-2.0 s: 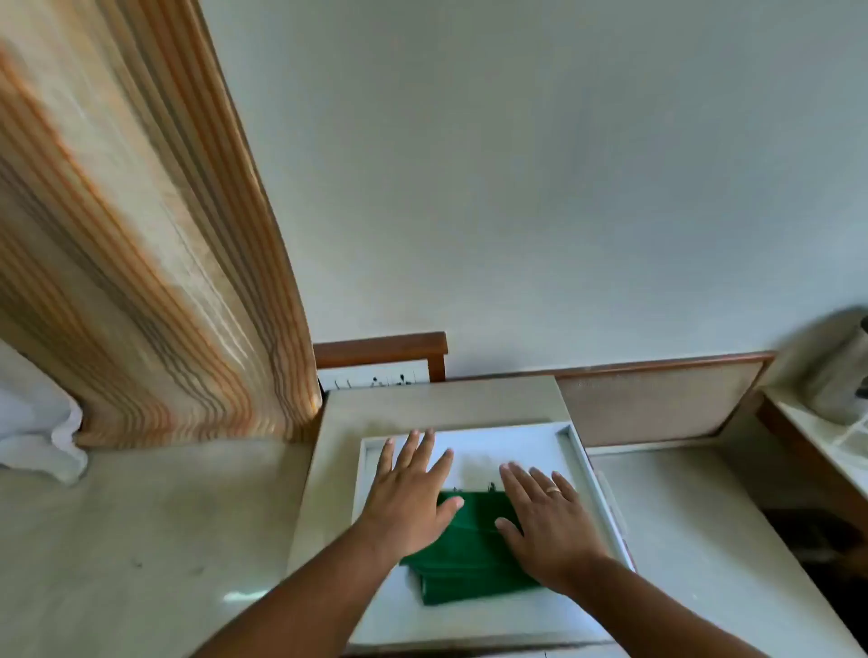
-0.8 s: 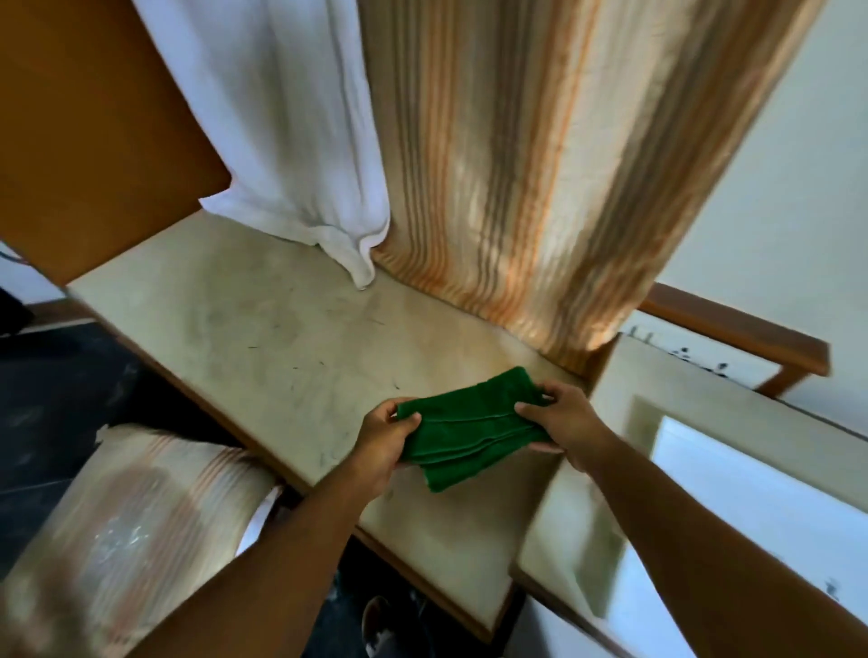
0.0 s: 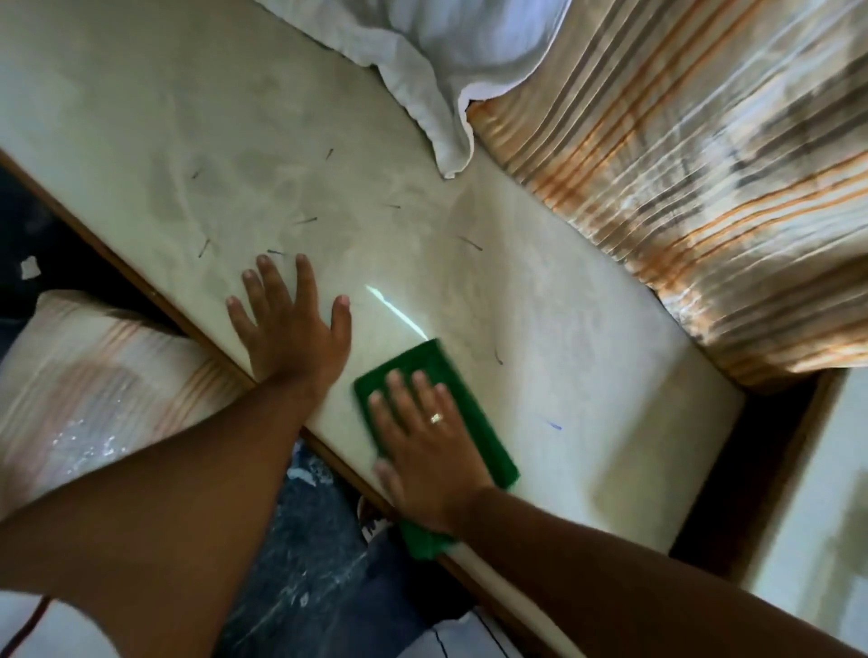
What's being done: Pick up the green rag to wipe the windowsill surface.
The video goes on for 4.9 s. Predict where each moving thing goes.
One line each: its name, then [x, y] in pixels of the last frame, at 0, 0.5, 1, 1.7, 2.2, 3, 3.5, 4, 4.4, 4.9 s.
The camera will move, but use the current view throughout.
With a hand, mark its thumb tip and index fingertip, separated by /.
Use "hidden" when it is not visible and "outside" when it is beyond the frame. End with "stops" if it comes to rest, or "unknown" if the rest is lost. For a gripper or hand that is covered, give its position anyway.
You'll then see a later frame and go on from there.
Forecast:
green rag: [434, 441] [516, 402] [539, 421] [461, 533] [507, 461] [410, 329] [341, 317] [364, 336] [341, 190] [339, 169]
left hand: [340, 301]/[295, 260] [338, 300]/[295, 261] [340, 298]/[292, 259] [338, 299]/[293, 259] [339, 299]/[295, 259] [212, 167]/[163, 122] [167, 128]/[121, 90] [167, 134]/[123, 95] [167, 135]/[125, 96] [170, 134]/[133, 98]
right hand: [376, 457]/[380, 391] [470, 403]/[470, 348] [490, 415]/[514, 356] [436, 574]/[398, 525] [459, 467]/[460, 403] [380, 330]/[375, 285] [297, 324]/[291, 270] [326, 364]/[308, 302] [290, 187]/[308, 138] [296, 154]/[309, 110]

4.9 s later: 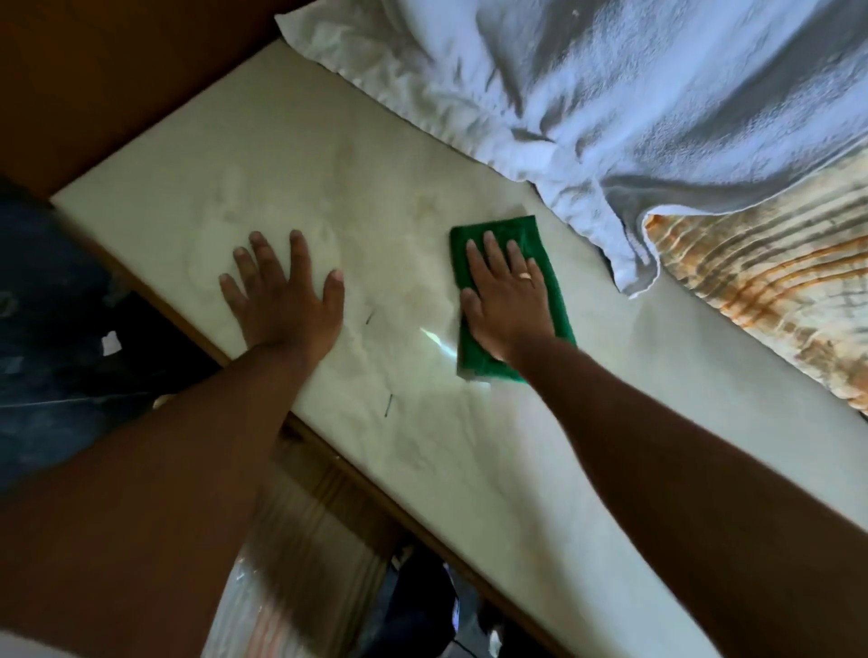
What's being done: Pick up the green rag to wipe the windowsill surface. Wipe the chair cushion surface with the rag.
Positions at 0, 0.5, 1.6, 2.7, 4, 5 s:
green rag: [509, 298] [420, 270] [435, 357] [574, 552] [191, 529] outside
left hand: [335, 275]/[292, 237] [293, 261]/[268, 219] [294, 264]/[270, 221] [552, 523]/[521, 475] [125, 565]/[102, 553] [94, 591]/[74, 572]
right hand: [465, 287]/[474, 238] [384, 268]/[369, 226] [383, 367]/[377, 314] [586, 640]/[626, 566] [231, 522]/[209, 500] outside

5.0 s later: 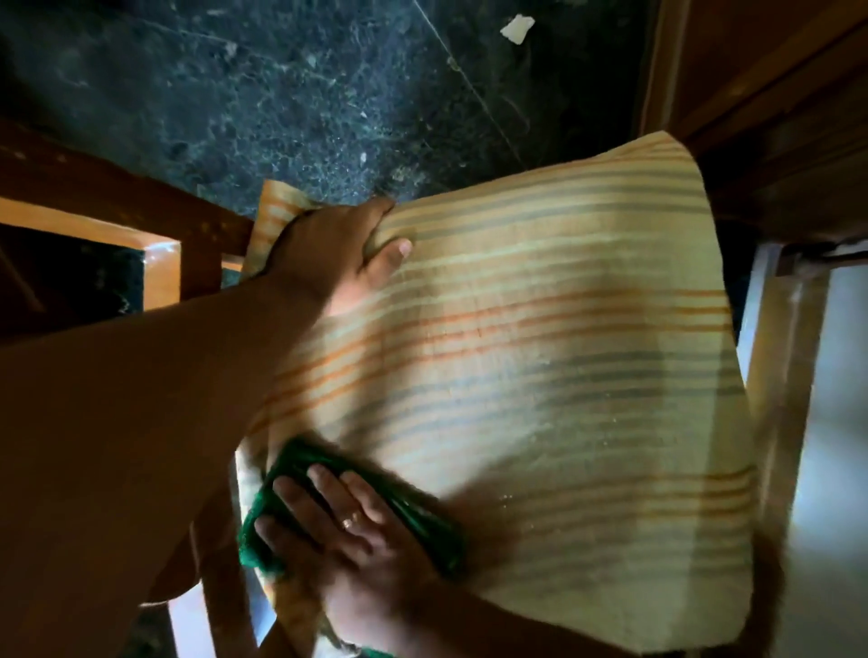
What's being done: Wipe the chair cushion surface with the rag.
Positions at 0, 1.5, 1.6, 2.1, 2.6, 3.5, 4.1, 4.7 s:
green rag: [346, 536] [504, 532] [509, 405] [399, 511] [527, 506] [656, 358] [560, 501] [453, 536]
left hand: [406, 241]/[394, 192] [407, 233]/[387, 199] [409, 230]/[386, 204] [400, 222]/[393, 196] [362, 421]/[301, 369] [366, 421]/[308, 369] [434, 284]/[421, 215] [426, 276]/[426, 212]
right hand: [302, 543]/[270, 510] [464, 543]/[438, 490] [466, 422]/[444, 367] [369, 515]/[331, 496] [481, 519]/[476, 450] [596, 363]/[588, 310] [519, 504]/[499, 447] [426, 535]/[394, 503]

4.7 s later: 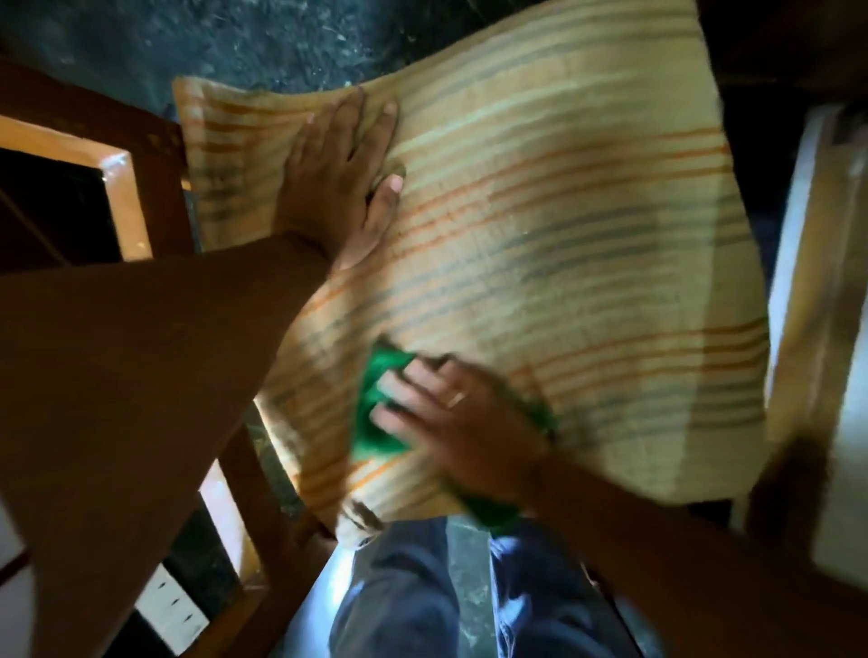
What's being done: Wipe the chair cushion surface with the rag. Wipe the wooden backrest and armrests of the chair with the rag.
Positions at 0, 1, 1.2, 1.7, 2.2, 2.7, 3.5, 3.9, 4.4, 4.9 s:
green rag: [448, 427] [570, 333] [549, 454] [550, 471] hidden hidden hidden hidden hidden hidden
left hand: [389, 177]/[382, 108] [391, 176]/[380, 107] [395, 177]/[379, 108] [505, 488]/[474, 423] unknown
right hand: [421, 427]/[390, 403] [536, 348]/[505, 308] [518, 493]/[476, 450] [603, 507]/[635, 433] outside unknown

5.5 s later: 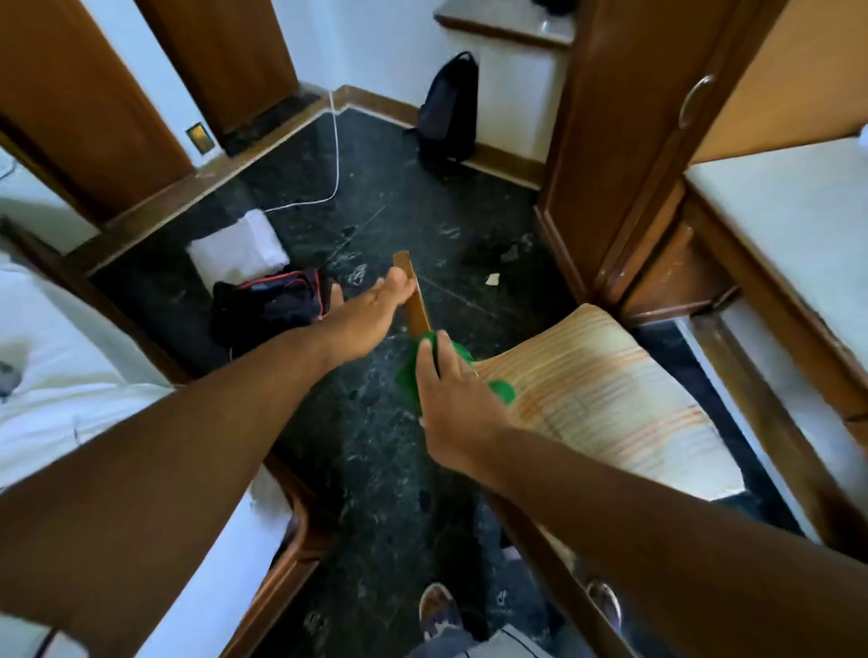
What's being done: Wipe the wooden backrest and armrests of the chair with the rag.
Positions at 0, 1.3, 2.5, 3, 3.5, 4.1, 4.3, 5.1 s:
green rag: [445, 374] [414, 291] [453, 384] [435, 333] [459, 374] [475, 399] [621, 509] hidden
left hand: [400, 272]/[417, 281] [452, 280]/[427, 294] [463, 405]/[480, 404] [455, 348]/[449, 353] [466, 383]/[463, 379] [505, 429]/[496, 435] [661, 482]/[646, 504] outside
right hand: [426, 421]/[430, 337] [431, 411]/[501, 388] [432, 415]/[498, 396] [444, 407]/[495, 431] [466, 408]/[494, 433] [524, 408]/[554, 423] [764, 635]/[756, 636] unknown

